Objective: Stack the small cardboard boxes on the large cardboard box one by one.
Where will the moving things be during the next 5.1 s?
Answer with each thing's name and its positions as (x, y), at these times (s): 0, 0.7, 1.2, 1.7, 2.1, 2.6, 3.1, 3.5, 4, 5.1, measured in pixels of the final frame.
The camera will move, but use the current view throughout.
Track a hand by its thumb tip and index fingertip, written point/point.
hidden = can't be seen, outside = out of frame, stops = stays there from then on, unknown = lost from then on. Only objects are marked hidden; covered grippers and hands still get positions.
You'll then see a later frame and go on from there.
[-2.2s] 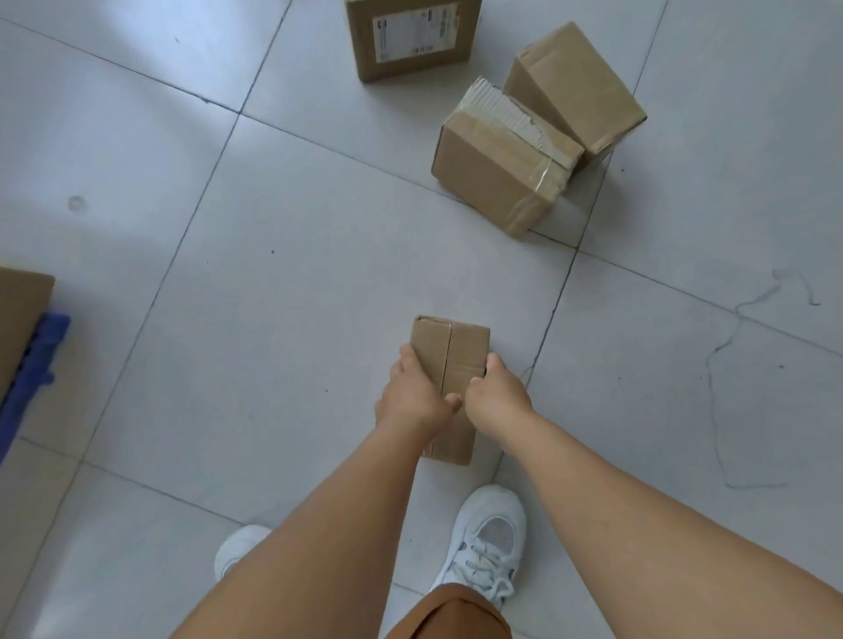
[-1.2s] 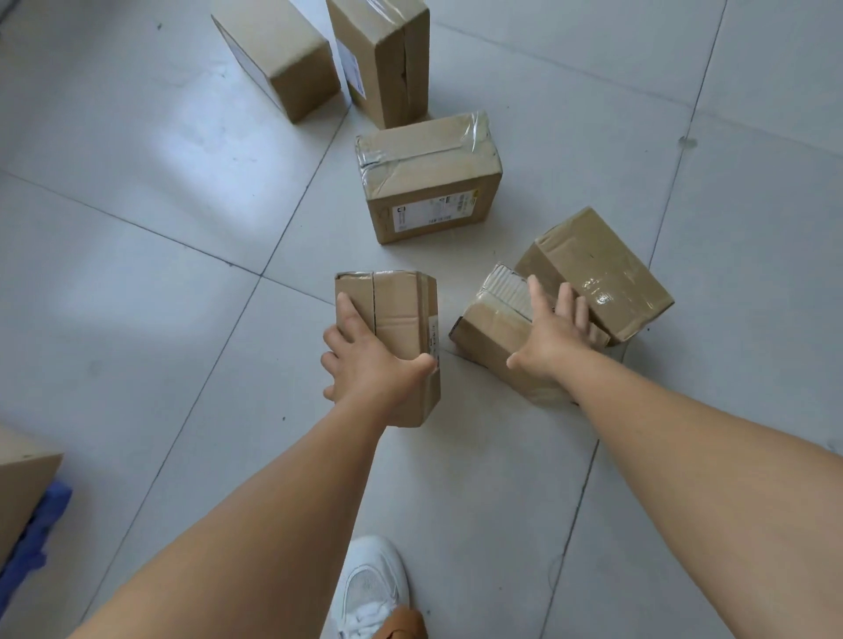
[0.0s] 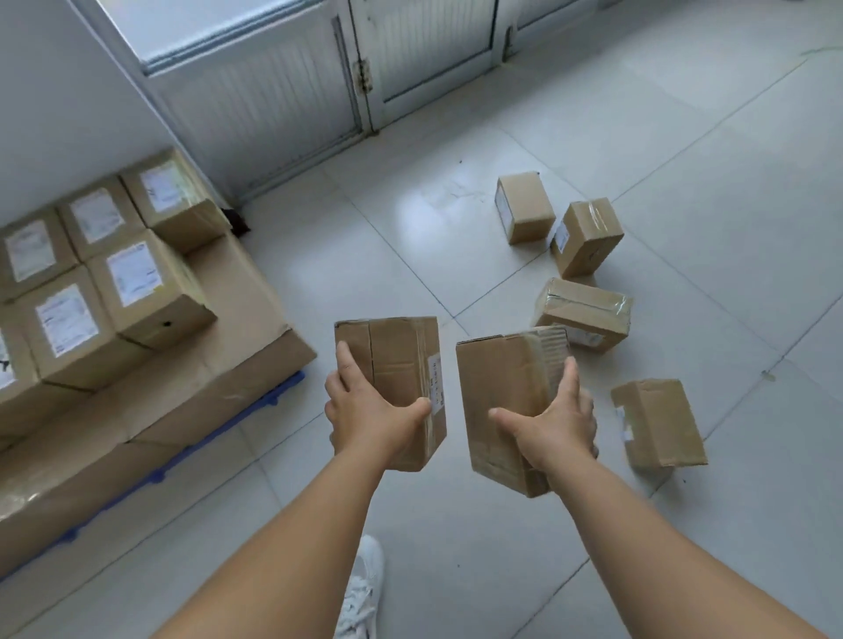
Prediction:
small cardboard box with short barcode label: (391, 389) outside outside outside outside outside stops
small plain cardboard box with taped end: (516, 406) (122, 397) outside outside outside outside outside outside stops
left hand: (425, 396)/(339, 337) outside outside outside outside outside outside outside outside outside
right hand: (494, 407)/(573, 355) (61, 409)/(142, 317) outside outside outside outside outside outside outside outside

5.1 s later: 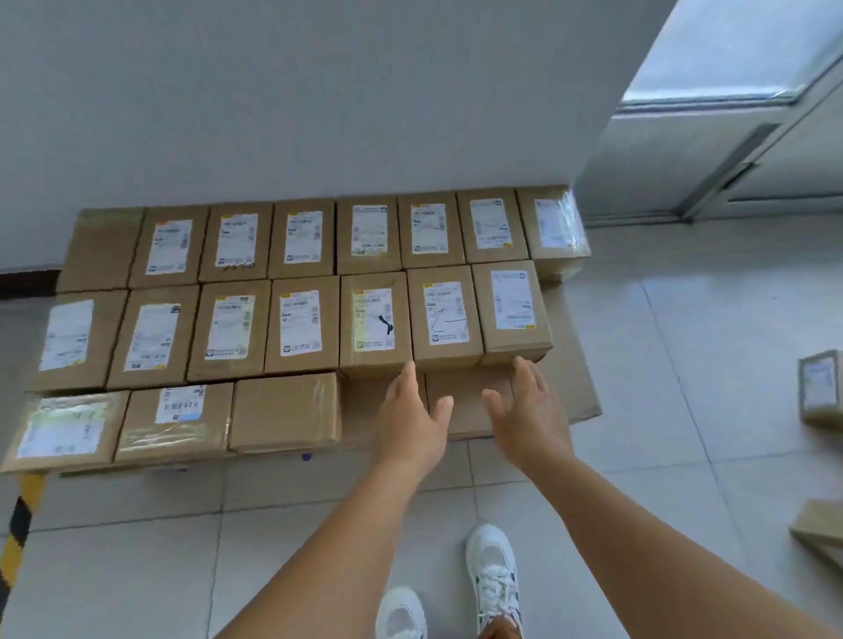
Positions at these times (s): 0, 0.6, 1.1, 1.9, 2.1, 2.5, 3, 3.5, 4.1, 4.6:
small taped cardboard box with large label, marked 8-1: (819, 531) (819, 531) (819, 531) (819, 531) (819, 531) (825, 533) outside outside (815, 376) (640, 385)
left hand: (446, 387)/(407, 352) (757, 478)/(724, 414) outside outside outside outside outside outside outside (781, 386)/(707, 332)
right hand: (489, 383)/(521, 351) (841, 526)/outside outside outside outside outside outside outside outside outside

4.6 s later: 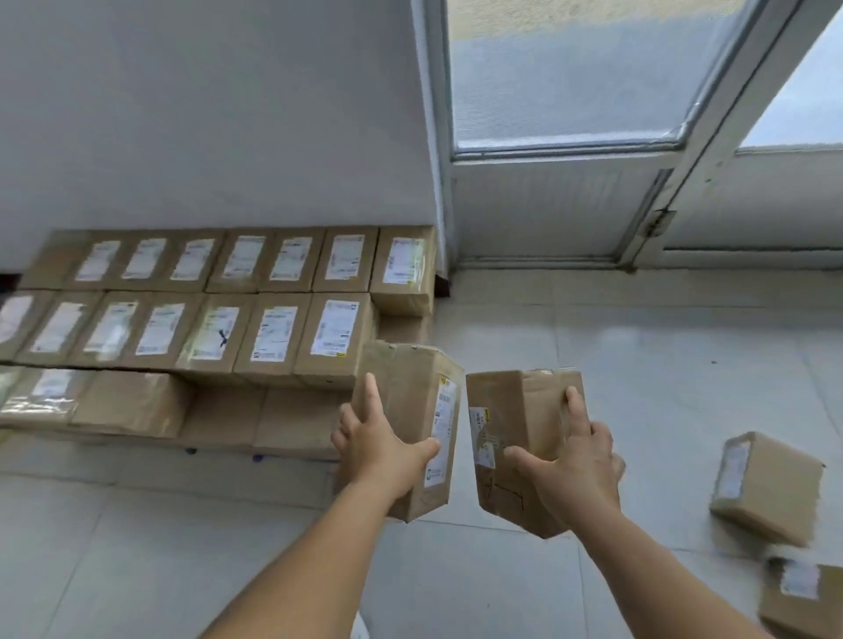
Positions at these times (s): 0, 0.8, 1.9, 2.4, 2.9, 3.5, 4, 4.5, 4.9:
small taped cardboard box with large label, marked 8-1: (406, 424) (138, 486) (140, 507) (147, 506) (152, 499) (171, 450) (343, 351) (410, 336) (399, 335)
small cardboard box with torn label: (527, 445) (245, 418) (213, 420) (209, 418) (214, 404) (200, 410) stops
left hand: (434, 435)/(363, 369) (149, 475)/(68, 464) (141, 489)/(72, 521) (146, 490)/(79, 520) (153, 483)/(89, 512) (134, 442)/(98, 441) (314, 353)/(305, 341) (380, 350)/(369, 328) (370, 372)/(357, 343)
right hand: (509, 443)/(574, 384) (213, 432)/(228, 366) (192, 405)/(196, 388) (220, 392)/(235, 386) (214, 414)/(237, 415) (211, 414)/(209, 431) (358, 338)/(380, 339) (419, 351)/(438, 339) (403, 361)/(425, 339)

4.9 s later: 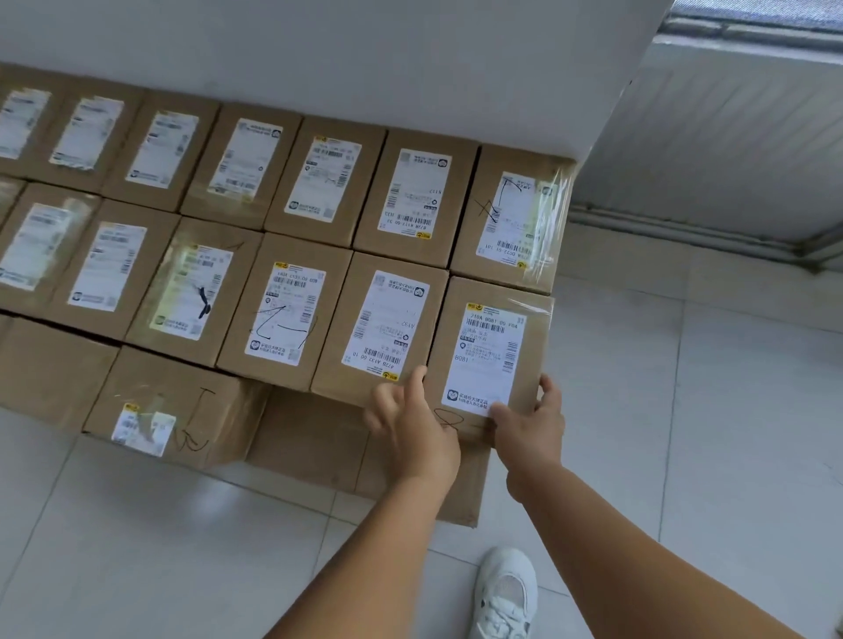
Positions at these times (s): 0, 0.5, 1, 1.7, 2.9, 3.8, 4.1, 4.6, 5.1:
small cardboard box marked 2616: outside outside outside outside outside outside outside outside (465, 598)
small cardboard box with wraparound white label: hidden hidden outside outside outside outside outside outside (667, 543)
left hand: (441, 423)/(422, 365) (443, 415)/(424, 351) (500, 442)/(472, 377) outside outside outside outside outside outside/(350, 631)
right hand: (494, 408)/(533, 371) (492, 407)/(521, 362) (583, 443)/(613, 423) outside outside outside outside outside outside

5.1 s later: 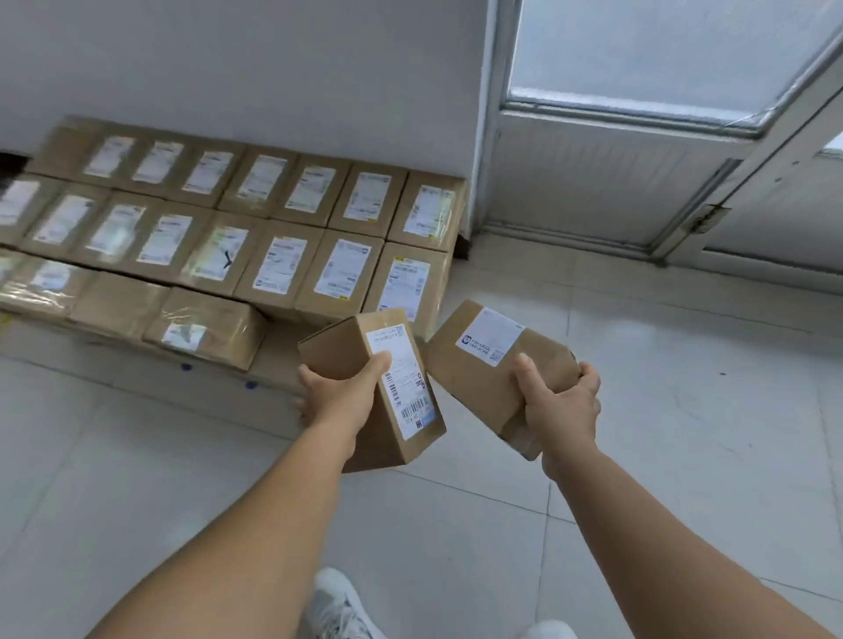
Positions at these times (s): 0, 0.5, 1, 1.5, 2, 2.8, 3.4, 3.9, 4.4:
small cardboard box marked 2616: (375, 389) (199, 419) (222, 425) (246, 416) (310, 371) (368, 378) (374, 366) stops
small cardboard box with wraparound white label: (501, 375) (287, 363) (283, 348) (286, 342) (272, 338) stops
left hand: (386, 354)/(307, 363) (175, 384)/(123, 415) (197, 393)/(158, 429) (216, 385)/(191, 422) (276, 353)/(271, 370) (370, 409)/(376, 411) (363, 380)/(364, 388) (328, 372)/(291, 376) (335, 363)/(291, 377)
right hand: (524, 352)/(583, 356) (293, 342)/(352, 346) (287, 329)/(335, 342) (302, 329)/(337, 346) (335, 353)/(335, 368) (396, 384)/(399, 383) (402, 387)/(413, 362) (399, 345)/(416, 327) (397, 336)/(416, 328)

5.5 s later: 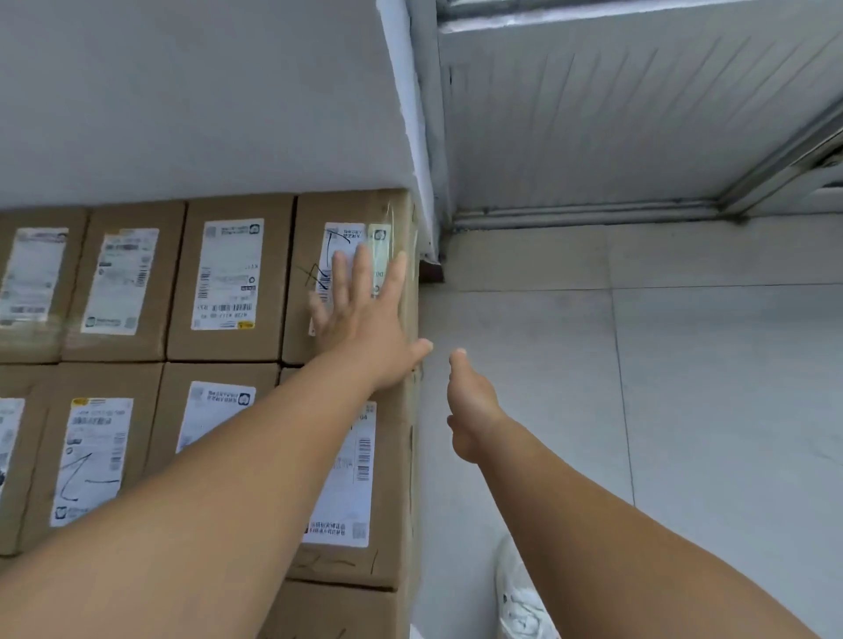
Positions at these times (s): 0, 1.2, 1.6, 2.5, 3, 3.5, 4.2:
left hand: (429, 335)/(399, 243) (408, 366)/(364, 291) (398, 385)/(363, 313) outside/(332, 590) outside/(335, 570) outside/(207, 633) outside
right hand: (459, 355)/(454, 365) (430, 368)/(402, 390) (401, 378)/(371, 409) (382, 630)/(418, 564) outside/(387, 537) outside/(320, 588) outside

